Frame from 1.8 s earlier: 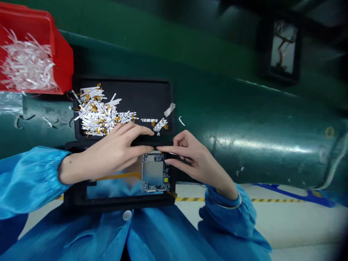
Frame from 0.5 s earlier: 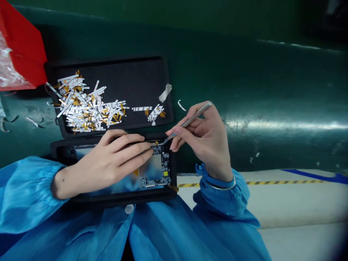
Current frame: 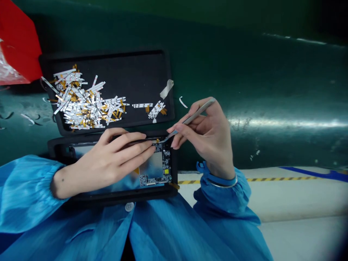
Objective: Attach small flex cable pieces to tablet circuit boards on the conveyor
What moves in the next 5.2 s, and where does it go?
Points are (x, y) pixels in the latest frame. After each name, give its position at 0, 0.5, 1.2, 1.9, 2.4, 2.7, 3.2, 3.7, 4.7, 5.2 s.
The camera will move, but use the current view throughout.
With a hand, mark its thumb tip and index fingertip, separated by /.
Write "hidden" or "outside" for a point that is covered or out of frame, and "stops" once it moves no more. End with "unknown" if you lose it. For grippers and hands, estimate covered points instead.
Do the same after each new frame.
metal tweezers: (188, 121) (190, 121) (188, 121) (218, 139) (195, 192) (192, 198) (178, 211) (174, 208) (187, 182) (195, 182)
small white and orange flex cable: (156, 141) (156, 140) (155, 141) (157, 141) (158, 142) (158, 142) (158, 143) (158, 143) (158, 143) (170, 140)
left hand: (140, 160)/(155, 148) (140, 156)/(154, 147) (139, 157)/(154, 145) (139, 161)/(155, 151) (148, 169)/(157, 153) (150, 172)/(162, 161) (161, 174)/(161, 179) (147, 177)/(152, 179) (150, 187)/(157, 187) unknown
right hand: (173, 125)/(192, 117) (172, 127)/(193, 118) (170, 127)/(191, 119) (211, 131)/(215, 135) (176, 186)/(180, 186) (174, 186)/(177, 191) (170, 191)/(167, 195) (168, 192)/(165, 193) (160, 190)/(183, 184) (173, 198)/(186, 181)

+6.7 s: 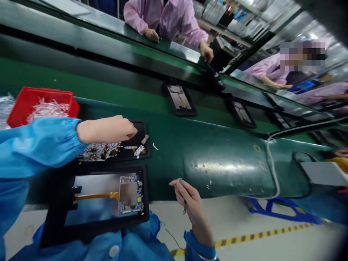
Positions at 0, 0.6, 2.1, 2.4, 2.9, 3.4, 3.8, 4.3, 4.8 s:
metal tweezers: (183, 194) (157, 170) (148, 157) (149, 158) (149, 168) (146, 172) (143, 172) (149, 169) (147, 174)
small white and orange flex cable: (130, 148) (133, 149) (132, 152) (132, 153) (128, 168) (131, 171) (128, 170) (130, 172) (131, 171)
left hand: (127, 136)/(125, 141) (127, 147)/(126, 149) (131, 158)/(130, 156) (132, 162)/(127, 167) (118, 170)/(117, 176) (89, 150)/(93, 147) (116, 168)/(123, 168) (122, 170)/(125, 171) (123, 174)/(126, 172)
right hand: (176, 182)/(169, 186) (147, 165)/(140, 167) (133, 154)/(136, 153) (131, 156)/(139, 150) (135, 166)/(132, 167) (137, 170)/(134, 171) (135, 170)/(132, 171) (139, 170)/(135, 169) (147, 172)/(135, 169)

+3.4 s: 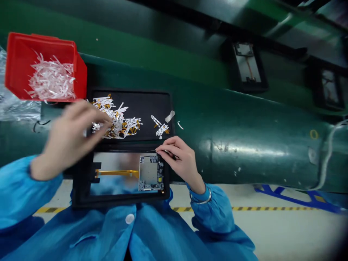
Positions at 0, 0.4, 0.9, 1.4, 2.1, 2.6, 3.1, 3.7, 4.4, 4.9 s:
metal tweezers: (171, 154) (167, 154) (174, 151) (171, 155) (177, 140) (178, 140) (178, 141) (178, 141) (177, 140) (202, 158)
left hand: (103, 126)/(108, 122) (136, 147)/(144, 147) (142, 150)/(145, 151) (144, 154)/(147, 152) (146, 155)/(156, 150) (148, 157)/(156, 151) (147, 166)/(156, 157) (146, 165)/(156, 158) (141, 163)/(156, 158) (140, 165)/(155, 160)
right hand: (159, 151)/(156, 152) (157, 151)/(153, 151) (163, 152)/(156, 149) (171, 153)/(156, 148) (166, 143)/(174, 138) (169, 142)/(176, 138) (168, 142)/(174, 137) (168, 142)/(176, 139) (166, 144)/(175, 140) (196, 155)/(198, 156)

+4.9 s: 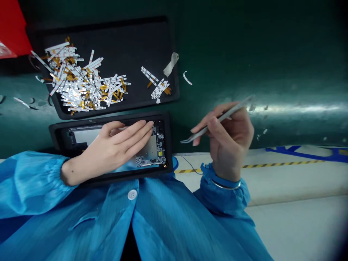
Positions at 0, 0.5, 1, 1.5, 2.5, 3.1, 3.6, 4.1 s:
metal tweezers: (217, 121) (201, 178) (173, 193) (173, 184) (169, 187) (168, 185) (167, 182) (165, 180)
left hand: (131, 141)/(151, 132) (144, 143)/(152, 136) (162, 164)/(161, 157) (159, 162)/(158, 160) (158, 162)/(155, 161) (155, 162)/(154, 165) (152, 164)/(154, 164) (147, 170)/(156, 169)
right hand: (208, 118)/(210, 120) (202, 165)/(187, 176) (166, 187)/(165, 171) (165, 174)/(164, 170) (163, 175)/(158, 175) (162, 173)/(160, 173) stops

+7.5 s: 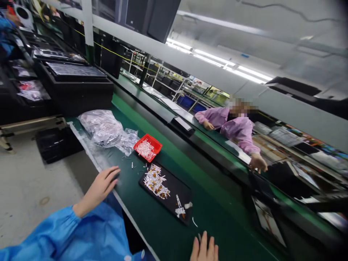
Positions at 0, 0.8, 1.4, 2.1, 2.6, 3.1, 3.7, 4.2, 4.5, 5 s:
left hand: (117, 180)/(122, 172) (135, 177)/(134, 158) (145, 166)/(153, 160) (131, 176)/(137, 177) (145, 157)/(146, 160) (147, 148)/(146, 149) (137, 131)/(137, 131) (111, 138)/(114, 136) (107, 133)/(107, 126) (109, 136)/(110, 125)

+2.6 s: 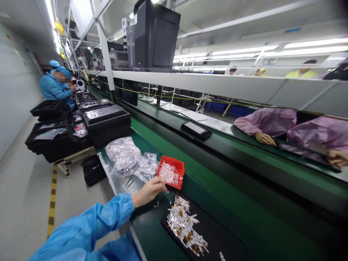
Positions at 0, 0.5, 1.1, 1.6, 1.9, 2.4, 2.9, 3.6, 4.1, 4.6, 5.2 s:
large clear plastic bag: (124, 156) (124, 156) (124, 156) (126, 150) stops
small clear bag of flex cables: hidden hidden hidden hidden hidden (128, 160) (129, 160) (134, 174) (134, 171) (170, 235) outside
left hand: (164, 188)/(166, 191) (168, 174)/(167, 175) (153, 157)/(154, 157) (130, 166)/(133, 163) (127, 160)/(127, 153) (130, 163)/(131, 151) (130, 161)/(132, 157) (134, 172)/(133, 168) (132, 171)/(135, 167) (168, 235)/(168, 234) (172, 243)/(168, 241)

